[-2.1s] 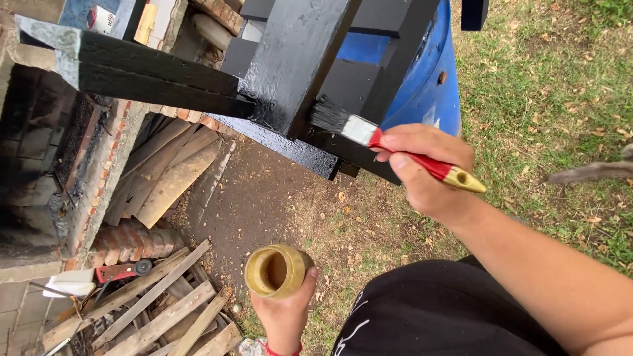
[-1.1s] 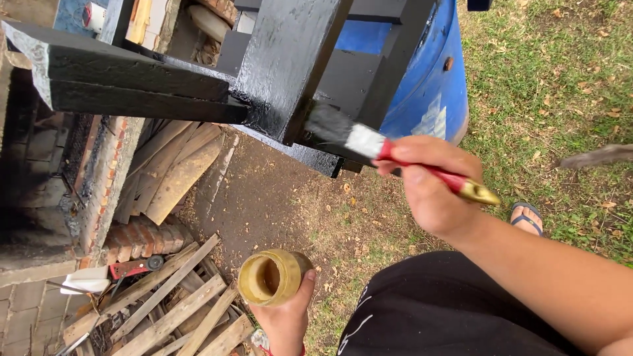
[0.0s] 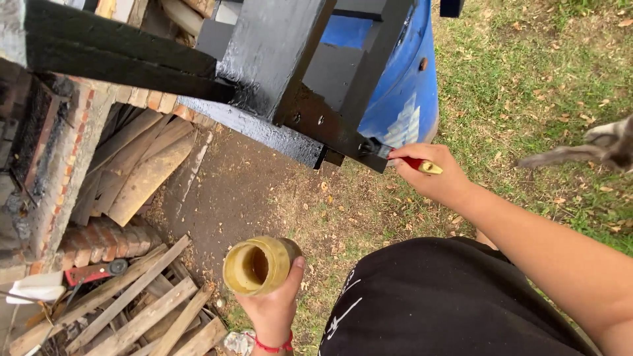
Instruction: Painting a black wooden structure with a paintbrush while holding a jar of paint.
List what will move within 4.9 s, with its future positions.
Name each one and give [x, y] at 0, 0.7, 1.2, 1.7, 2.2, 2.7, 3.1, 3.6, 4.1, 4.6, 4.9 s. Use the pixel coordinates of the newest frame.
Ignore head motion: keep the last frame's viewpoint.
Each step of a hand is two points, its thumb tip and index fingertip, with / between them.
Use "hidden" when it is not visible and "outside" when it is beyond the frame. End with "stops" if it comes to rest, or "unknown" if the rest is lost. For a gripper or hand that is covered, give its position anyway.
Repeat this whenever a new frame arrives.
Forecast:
red-handled paintbrush: [405, 159] [385, 131] [412, 158] [383, 153] [400, 190] [415, 182] [402, 181] [390, 172] [394, 172] [407, 176] [401, 172]
yellowish glass jar: [261, 265] [254, 285] [253, 289] [251, 294] [257, 285] [264, 291] [263, 299] stops
left hand: [299, 267]/[256, 247] [294, 280]/[257, 268] [291, 285]/[238, 266] [282, 288]/[257, 273] [295, 282]/[252, 264] [291, 294]/[261, 274] [300, 289]/[252, 289] [296, 291]/[260, 288] [299, 288]/[258, 286] [297, 290]/[254, 287] [297, 289]/[253, 286]
right hand: [395, 165]/[387, 163] [383, 141]/[376, 144] [400, 163]/[391, 163] [377, 160]/[366, 165] [404, 208]/[388, 191] [422, 194]/[420, 182] [397, 178]/[392, 187] [385, 170]/[377, 174] [387, 170]/[381, 179] [409, 176]/[408, 189] [403, 174]/[406, 189]

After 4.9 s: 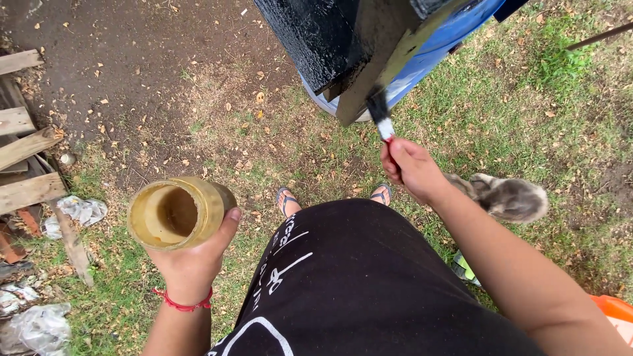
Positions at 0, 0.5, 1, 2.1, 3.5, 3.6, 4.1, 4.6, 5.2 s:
red-handled paintbrush: [390, 142] [378, 128] [386, 160] [377, 140] [375, 158] [376, 150] [422, 129] [386, 128] [429, 143]
yellowish glass jar: [180, 212] [186, 220] [194, 221] [185, 243] [191, 245] [191, 240] [205, 229] [212, 221] [220, 217]
left hand: [234, 217]/[174, 192] [241, 223]/[186, 199] [245, 226]/[188, 202] [239, 240]/[186, 214] [240, 246]/[191, 217] [242, 243]/[186, 216] [255, 234]/[203, 205] [243, 228]/[217, 199] [269, 227]/[225, 195]
right hand: [390, 145]/[384, 161] [377, 130]/[372, 146] [387, 164]/[378, 173] [371, 136]/[370, 155] [377, 155]/[370, 166] [380, 147]/[371, 160] [429, 133]/[411, 151] [387, 134]/[384, 150] [428, 152]/[404, 147]

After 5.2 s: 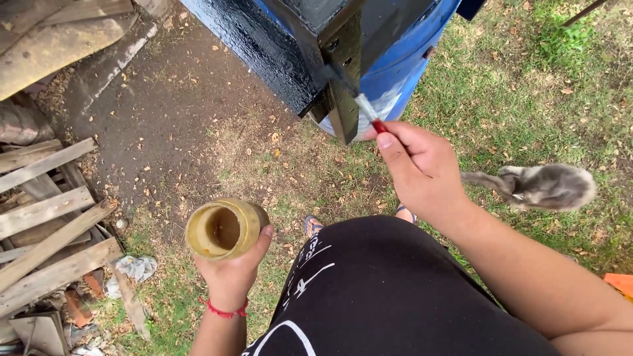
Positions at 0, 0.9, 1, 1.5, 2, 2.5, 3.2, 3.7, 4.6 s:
red-handled paintbrush: [381, 129] [388, 126] [374, 123] [371, 128] [391, 122] [378, 103] [400, 119] [395, 135] [387, 151]
yellowish glass jar: [226, 228] [223, 214] [224, 214] [230, 217] [232, 215] [231, 217] [224, 215] [220, 215] [229, 219]
left hand: [270, 232]/[229, 210] [266, 222]/[225, 197] [267, 223]/[226, 197] [274, 224]/[230, 193] [275, 224]/[228, 194] [276, 224]/[229, 195] [269, 223]/[222, 194] [267, 228]/[234, 197] [273, 223]/[232, 194]
right hand: [380, 136]/[364, 138] [392, 134]/[370, 135] [380, 131]/[371, 142] [376, 134]/[374, 163] [396, 128]/[381, 153] [377, 118]/[378, 142] [397, 131]/[389, 146] [393, 141]/[404, 163] [381, 153]/[388, 172]

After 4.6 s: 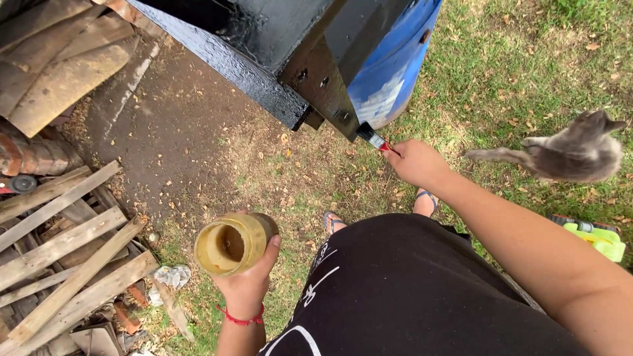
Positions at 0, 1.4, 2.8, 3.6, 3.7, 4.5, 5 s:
red-handled paintbrush: [389, 149] [386, 148] [393, 158] hidden hidden [359, 328] [357, 321]
yellowish glass jar: [234, 243] [279, 229] [281, 237] [305, 235] [306, 238] [305, 260] [309, 253]
left hand: [278, 241]/[234, 219] [314, 226]/[280, 203] [312, 236]/[279, 213] [330, 233]/[292, 209] [328, 237]/[289, 211] [309, 247]/[277, 234] [306, 235]/[282, 225]

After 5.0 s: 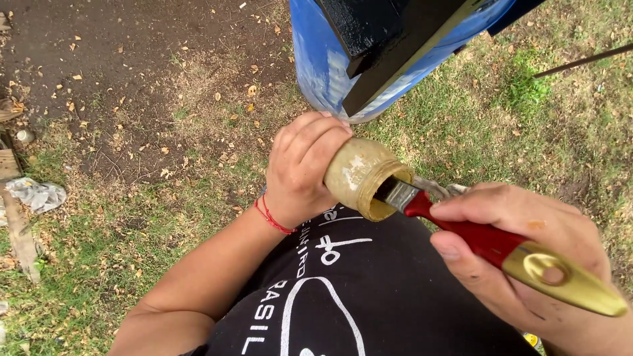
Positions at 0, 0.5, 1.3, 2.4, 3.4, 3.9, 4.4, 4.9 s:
red-handled paintbrush: [480, 240] [515, 173] [412, 140] [387, 140] [379, 145] [379, 147] [362, 138] [374, 139]
yellowish glass jar: [365, 177] [392, 162] [321, 132] [320, 126] [301, 116] [302, 114] [306, 117] [306, 118]
left hand: [365, 158]/[349, 134] [393, 149]/[379, 120] [343, 150]/[332, 106] [332, 147]/[329, 107] [306, 140]/[312, 103] [306, 138]/[314, 102] [310, 140]/[318, 105] [309, 141]/[317, 107]
right hand: [430, 245]/[433, 215] [522, 151]/[521, 173] [418, 141]/[414, 136] [387, 139]/[384, 136] [380, 144]/[378, 142] [379, 148]/[376, 144] [365, 138]/[363, 135] [378, 140]/[375, 138]

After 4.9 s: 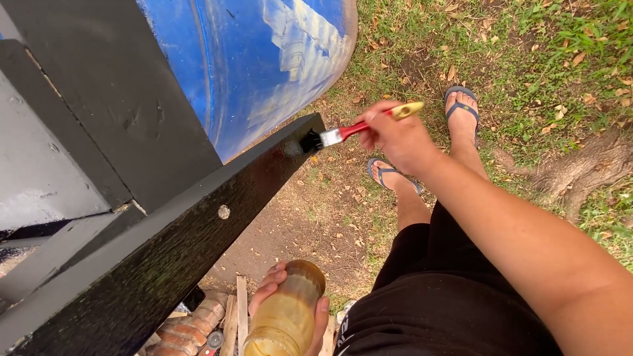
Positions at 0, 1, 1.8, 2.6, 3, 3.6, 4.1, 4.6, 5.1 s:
red-handled paintbrush: [360, 126] [378, 161] [354, 131] [356, 114] [368, 128] [342, 135] [375, 109] [342, 126] [344, 168]
yellowish glass jar: [287, 311] [287, 312] [288, 310] [290, 309] [284, 322] [288, 329] [287, 326] [291, 321] outside
left hand: [323, 303]/[277, 281] [323, 305]/[276, 282] [326, 298]/[280, 278] [327, 298]/[280, 279] [324, 306]/[274, 289] [326, 314]/[277, 295] [325, 312]/[277, 295] [325, 311]/[279, 291] [318, 340]/[265, 323]
right hand: [365, 117]/[360, 125] [380, 161]/[370, 160] [357, 127]/[348, 131] [368, 98]/[361, 109] [371, 127]/[363, 131] [342, 131]/[333, 138] [373, 110]/[369, 114] [346, 118]/[336, 127] [347, 159]/[335, 167]

